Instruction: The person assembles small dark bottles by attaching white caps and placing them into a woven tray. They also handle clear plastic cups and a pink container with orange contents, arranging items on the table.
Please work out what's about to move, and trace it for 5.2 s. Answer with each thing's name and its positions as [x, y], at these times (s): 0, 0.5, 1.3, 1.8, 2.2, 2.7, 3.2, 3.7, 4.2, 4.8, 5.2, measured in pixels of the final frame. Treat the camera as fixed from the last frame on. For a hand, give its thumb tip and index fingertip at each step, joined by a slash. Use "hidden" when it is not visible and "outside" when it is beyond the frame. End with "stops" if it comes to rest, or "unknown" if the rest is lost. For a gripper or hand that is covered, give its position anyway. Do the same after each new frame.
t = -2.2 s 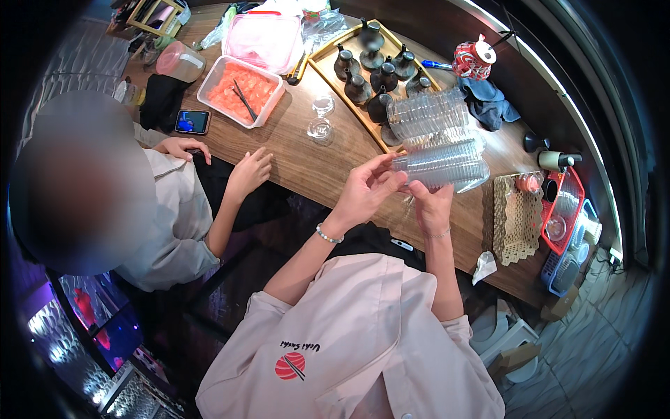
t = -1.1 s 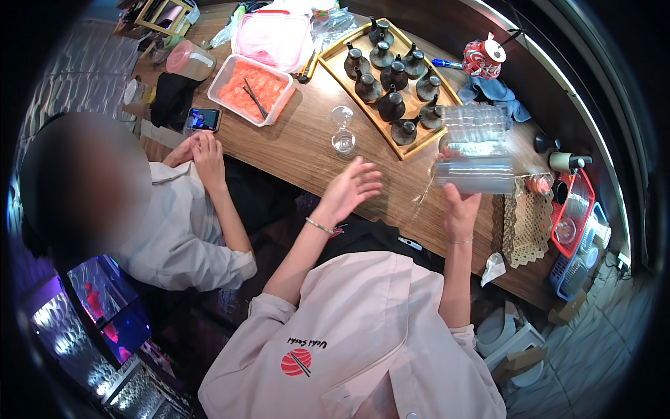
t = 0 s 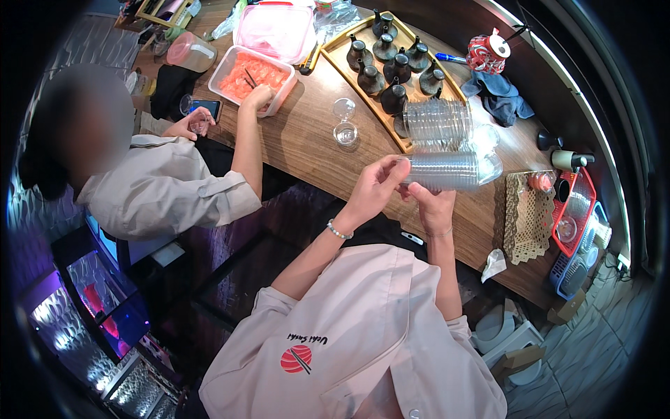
stack of clear plastic cups: [440, 160] [443, 163] [456, 164] [468, 163] [465, 164] [433, 160] [488, 163] [498, 166] [447, 162] [437, 166] [440, 167]
clear plastic lidded cup: hidden hidden [395, 176] [314, 135] [303, 131] stops
clear plastic lidded cup: hidden hidden hidden hidden hidden hidden [370, 165] [320, 151] [325, 145] stops
left hand: [404, 164]/[414, 164] [407, 167]/[419, 173] [379, 155]/[403, 170] [299, 134]/[328, 125] [299, 148]/[329, 150] [388, 159]/[406, 163] [348, 143]/[375, 149] [304, 147]/[336, 151] [383, 160]/[400, 161] [406, 170]/[406, 160] [405, 168]/[408, 160]
right hand: [409, 182]/[417, 161] [414, 186]/[421, 162] [424, 194]/[431, 157] [442, 188]/[447, 154] [435, 188]/[444, 151] [394, 186]/[403, 159] [458, 180]/[469, 142] [472, 180]/[482, 148] [420, 189]/[422, 145] [404, 190]/[417, 157] [408, 190]/[420, 160]

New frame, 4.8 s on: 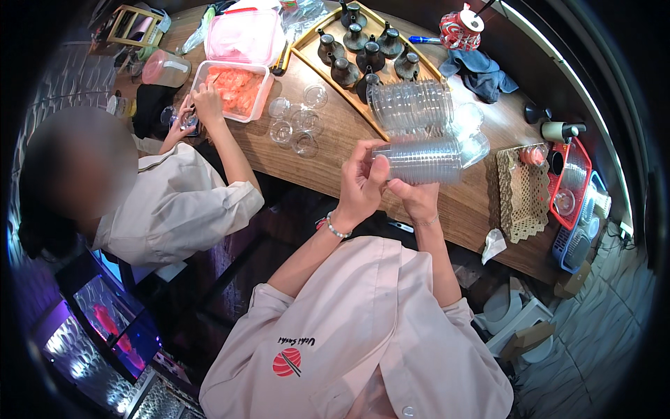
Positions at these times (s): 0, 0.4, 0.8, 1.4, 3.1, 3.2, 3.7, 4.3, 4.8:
stack of clear plastic cups: [418, 152] [420, 152] [535, 156] [510, 148] [458, 150] [458, 147] [402, 148] [409, 147] [481, 144]
clear plastic lidded cup: hidden hidden [334, 158] [328, 145] [322, 140] stops
clear plastic lidded cup: hidden hidden hidden hidden [335, 159] [345, 157] [377, 161] [382, 159] [335, 159]
left hand: [384, 159]/[385, 149] [383, 158]/[387, 149] [308, 143]/[335, 138] [315, 141]/[348, 150] [315, 139]/[340, 153] [326, 138]/[347, 152] [369, 144]/[384, 157] [372, 143]/[383, 162] [316, 140]/[344, 153]
right hand: [385, 180]/[397, 144] [389, 180]/[400, 147] [507, 171]/[527, 137] [479, 162]/[500, 138] [434, 160]/[449, 140] [441, 157]/[455, 139] [385, 170]/[392, 150] [388, 167]/[397, 148] [459, 152]/[469, 132]

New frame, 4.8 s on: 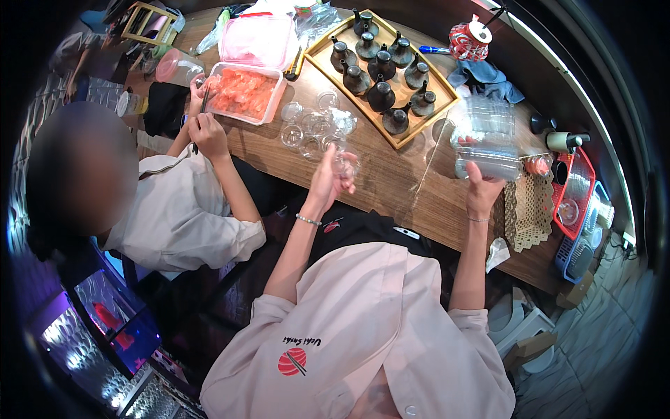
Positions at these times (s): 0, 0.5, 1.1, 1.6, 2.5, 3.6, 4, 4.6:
stack of clear plastic cups: [487, 153] [401, 152] [430, 155] [486, 152] [489, 158] [492, 124] [495, 112] [494, 138]
clear plastic lidded cup: [344, 164] [359, 159] stops
left hand: [327, 145]/[353, 159] [332, 171]/[366, 185] [374, 154]/[394, 174] [369, 155]/[393, 179] [390, 176]/[397, 189] [401, 171]/[407, 182] [400, 166]/[406, 177] [382, 175]/[392, 184]
right hand: [465, 160]/[476, 141] [381, 169]/[393, 152] [407, 166]/[425, 149] [472, 148]/[495, 142] [474, 154]/[505, 156] [488, 117]/[509, 121] [503, 108]/[498, 112] [472, 160]/[476, 154]

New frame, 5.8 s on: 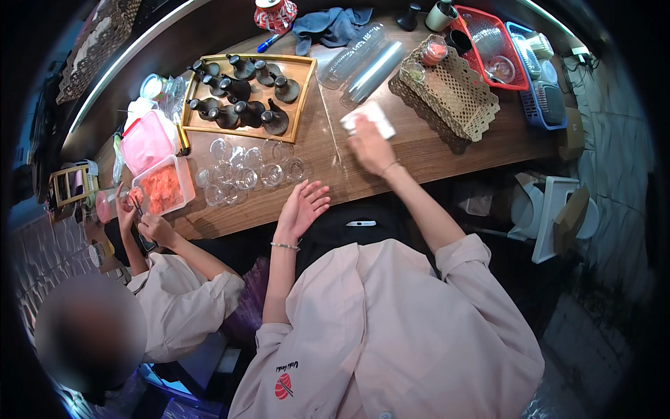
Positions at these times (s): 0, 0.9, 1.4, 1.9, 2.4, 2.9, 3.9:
white paper napkin: [368, 120] [353, 126] [356, 130] [357, 137] [352, 139] stops
small clear cup for pickled ginger: hidden hidden hidden hidden [215, 219] [218, 222] [258, 228]
left hand: [304, 182]/[319, 184] [302, 189]/[316, 190] [284, 179]/[300, 178] [248, 200]/[247, 202] [235, 217]/[219, 245] [222, 208]/[205, 230] [269, 222]/[239, 235]
right hand: [353, 140]/[359, 121] [356, 143]/[348, 133] [357, 146]/[350, 136] [357, 150]/[351, 138] [351, 142]/[344, 133] [346, 147]/[339, 138] [307, 168]/[303, 172]

